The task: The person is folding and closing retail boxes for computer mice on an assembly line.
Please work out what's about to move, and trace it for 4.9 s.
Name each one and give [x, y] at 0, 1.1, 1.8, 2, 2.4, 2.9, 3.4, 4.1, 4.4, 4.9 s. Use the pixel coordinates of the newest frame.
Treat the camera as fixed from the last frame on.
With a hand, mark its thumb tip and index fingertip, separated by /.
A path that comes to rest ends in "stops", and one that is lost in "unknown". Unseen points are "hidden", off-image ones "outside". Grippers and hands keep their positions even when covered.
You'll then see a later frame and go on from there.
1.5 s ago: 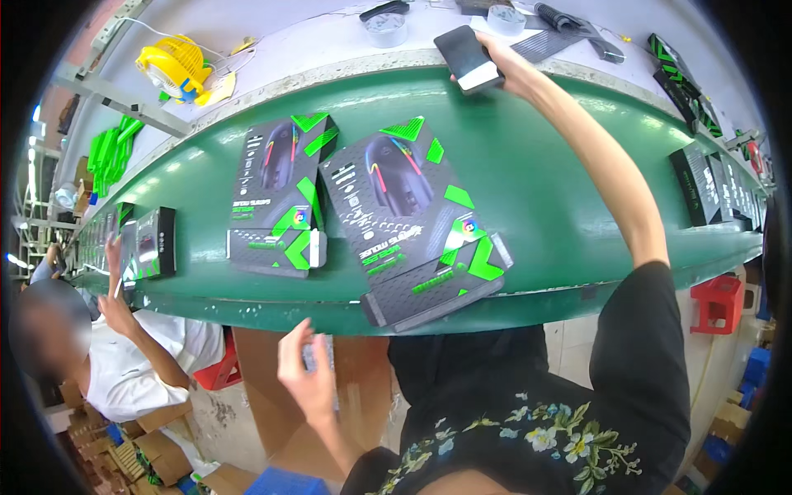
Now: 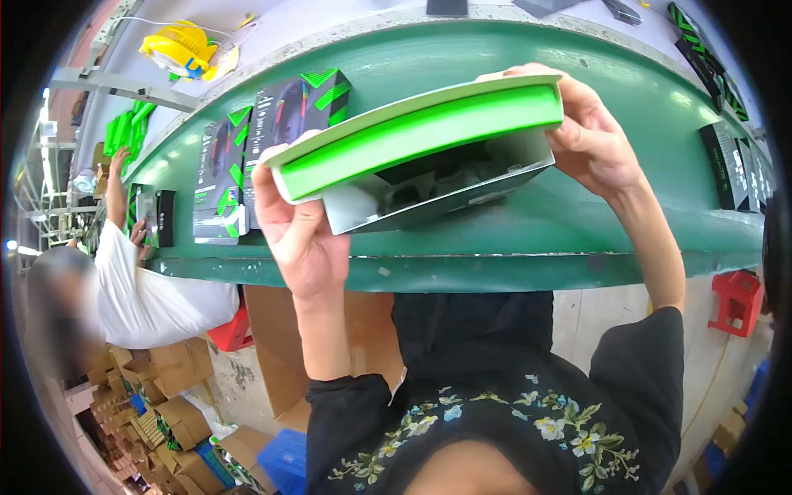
black and green mouse box: [427, 161] [467, 198] [477, 227] [471, 213] [468, 191] [469, 149] [584, 136] stops
black and green mouse box: [297, 121] [297, 121] [297, 121] [297, 121] [297, 121] [297, 121] [297, 121] [369, 154] [378, 157] [392, 157]
left hand: [316, 195]/[268, 141] [416, 274]/[378, 236] [414, 275]/[387, 250] [370, 282]/[377, 253] [355, 257]/[359, 222] [435, 175]/[351, 130] [297, 187]/[272, 168] [336, 219]/[329, 206] [349, 220]/[344, 211] [348, 227]/[342, 224]
right hand: [557, 121]/[490, 64] [580, 198]/[547, 129] [617, 232]/[579, 204] [617, 225]/[570, 152] [598, 182]/[554, 96] [513, 162]/[544, 68] [620, 66]/[616, 42] [488, 175]/[485, 160] [492, 171]/[494, 161] [492, 171]/[497, 162]

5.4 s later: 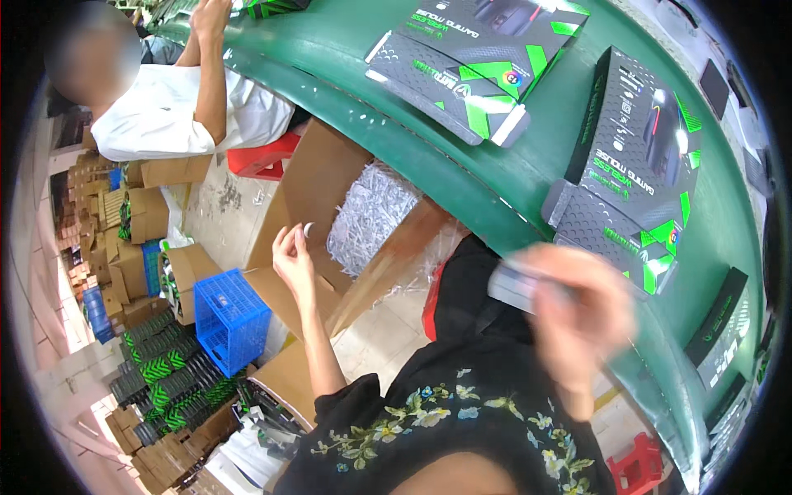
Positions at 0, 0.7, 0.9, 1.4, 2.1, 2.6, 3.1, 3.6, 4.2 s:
black and green mouse box: [634, 167] [634, 167] [632, 184] [668, 187] [655, 190] [670, 246] [681, 247] [649, 255] [658, 239]
left hand: [295, 228]/[295, 225] [438, 211]/[441, 181] [519, 218]/[571, 198] [626, 232]/[662, 177] [611, 119]/[621, 68] [623, 241]/[633, 232] [650, 263]/[685, 221] [644, 293]/[680, 184] [681, 278]/[695, 192]
right hand: [547, 296]/[556, 273] [674, 311]/[689, 282] [664, 309]/[678, 264] [737, 292]/[736, 249] [739, 291]/[750, 231] [732, 351]/[730, 303] [719, 329]/[737, 288] [720, 366]/[724, 318] [716, 328]/[752, 258]

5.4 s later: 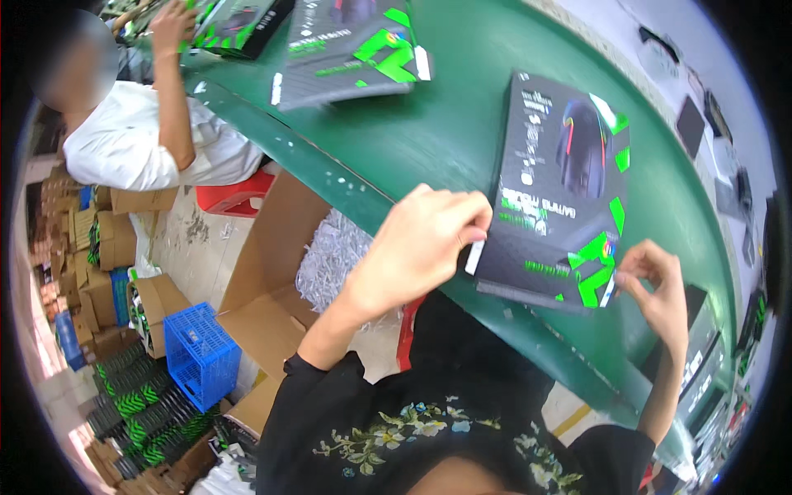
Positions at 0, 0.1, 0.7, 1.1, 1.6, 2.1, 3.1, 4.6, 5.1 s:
black and green mouse box: [554, 192] [555, 195] [572, 198] [572, 198] [593, 209] [604, 169] [633, 235] [634, 227] [686, 315]
black and green mouse box: [350, 47] [350, 47] [350, 47] [350, 47] [350, 47] [350, 47] [350, 47] [350, 47] [405, 67]
left hand: [476, 233]/[476, 226] [475, 236]/[474, 232] [301, 276]/[300, 275] [296, 262]/[298, 260] [472, 268]/[506, 244] [463, 101]/[440, 12] [517, 275]/[504, 219] [630, 199]/[619, 136] [324, 107]/[325, 90]
right hand: [620, 275]/[625, 271] [617, 277]/[622, 274] [648, 327]/[653, 330] [520, 352]/[520, 335] [623, 312]/[619, 281] [696, 220]/[684, 154] [651, 286]/[682, 224] [693, 223]/[705, 169] [643, 159]/[637, 122]

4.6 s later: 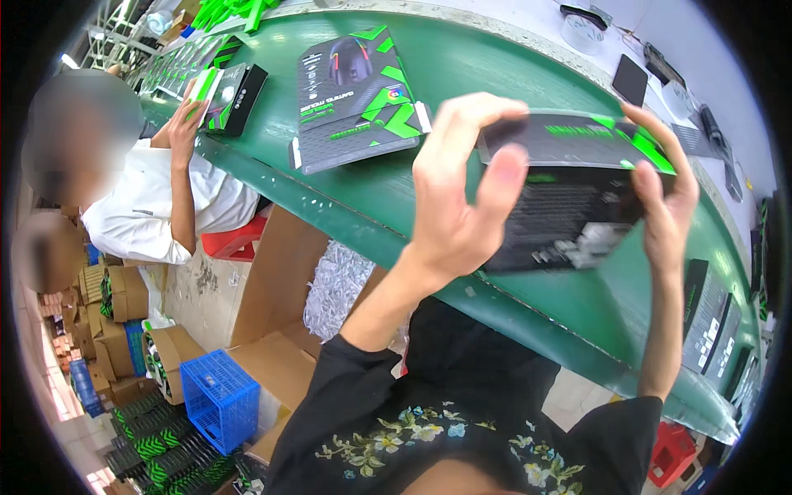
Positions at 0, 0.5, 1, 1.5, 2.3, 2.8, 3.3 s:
black and green mouse box: [569, 186] [657, 258] stops
black and green mouse box: [355, 99] [362, 102] [392, 121] [461, 167] [472, 170] [478, 180] [467, 189]
left hand: [522, 150]/[510, 104] [299, 146]/[299, 132] [324, 162]/[318, 152] [387, 208]/[381, 201] [379, 203]/[378, 203] [394, 206]/[386, 205] [396, 210]/[389, 209]
right hand: [634, 163]/[635, 109] [581, 128]/[571, 96] [474, 136]/[472, 132] [545, 210]/[552, 209] [547, 217]/[552, 217] [562, 232]/[569, 228] [370, 308]/[366, 300]

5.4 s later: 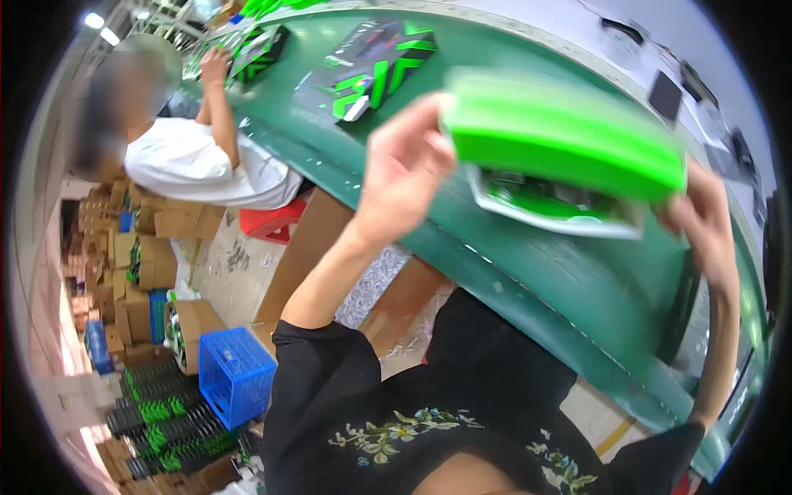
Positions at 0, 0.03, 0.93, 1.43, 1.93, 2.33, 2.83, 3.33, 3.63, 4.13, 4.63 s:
black and green mouse box: [557, 167] [553, 149] [541, 139] [592, 97] [608, 145] [564, 172] [573, 217] [600, 243] [607, 237] [614, 231] [615, 240]
left hand: [456, 162]/[466, 117] [429, 129]/[447, 89] [428, 112]/[434, 73] [490, 74]/[512, 54] [495, 95]/[534, 77] [448, 101]/[477, 74] [478, 159]/[519, 108] [517, 205]/[542, 226] [534, 257]/[552, 232] [572, 253]/[580, 213] [545, 259]/[576, 242]
right hand: [655, 221]/[631, 188] [661, 188]/[631, 152] [685, 162]/[652, 117] [680, 122]/[650, 97] [701, 186]/[675, 149] [702, 229]/[675, 175] [693, 254]/[672, 174] [692, 273]/[674, 252] [682, 316]/[686, 250] [680, 282]/[681, 240] [696, 294]/[689, 237]

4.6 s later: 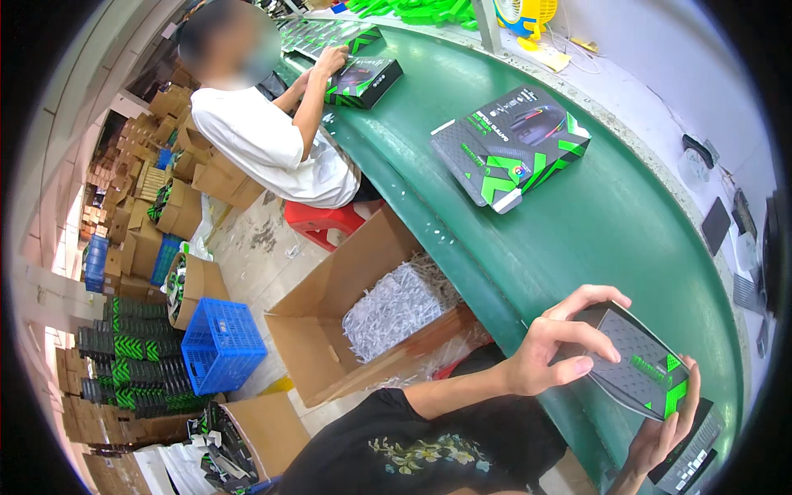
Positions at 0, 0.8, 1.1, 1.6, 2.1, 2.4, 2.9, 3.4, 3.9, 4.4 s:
black and green mouse box: [631, 361] [648, 319] [648, 332] [649, 332] [692, 410] stops
black and green mouse box: [514, 145] [514, 145] [514, 145] [514, 145] [533, 161] [578, 230] [583, 262] stops
left hand: [580, 370]/[606, 363] [644, 352]/[640, 300] [651, 343]/[638, 303] [654, 289]/[662, 255] [498, 167]/[485, 136] [517, 248]/[512, 208] [509, 269]/[507, 263] [519, 273]/[518, 268] [463, 266]/[458, 267] [424, 271]/[420, 265]
right hand: [675, 420]/[687, 374] [653, 349]/[702, 315] [659, 350]/[699, 322] [723, 337]/[711, 300] [715, 322]/[719, 300] [620, 291]/[623, 274] [618, 328]/[623, 324] [624, 340]/[630, 334] [508, 386]/[511, 377] [567, 391]/[569, 373]

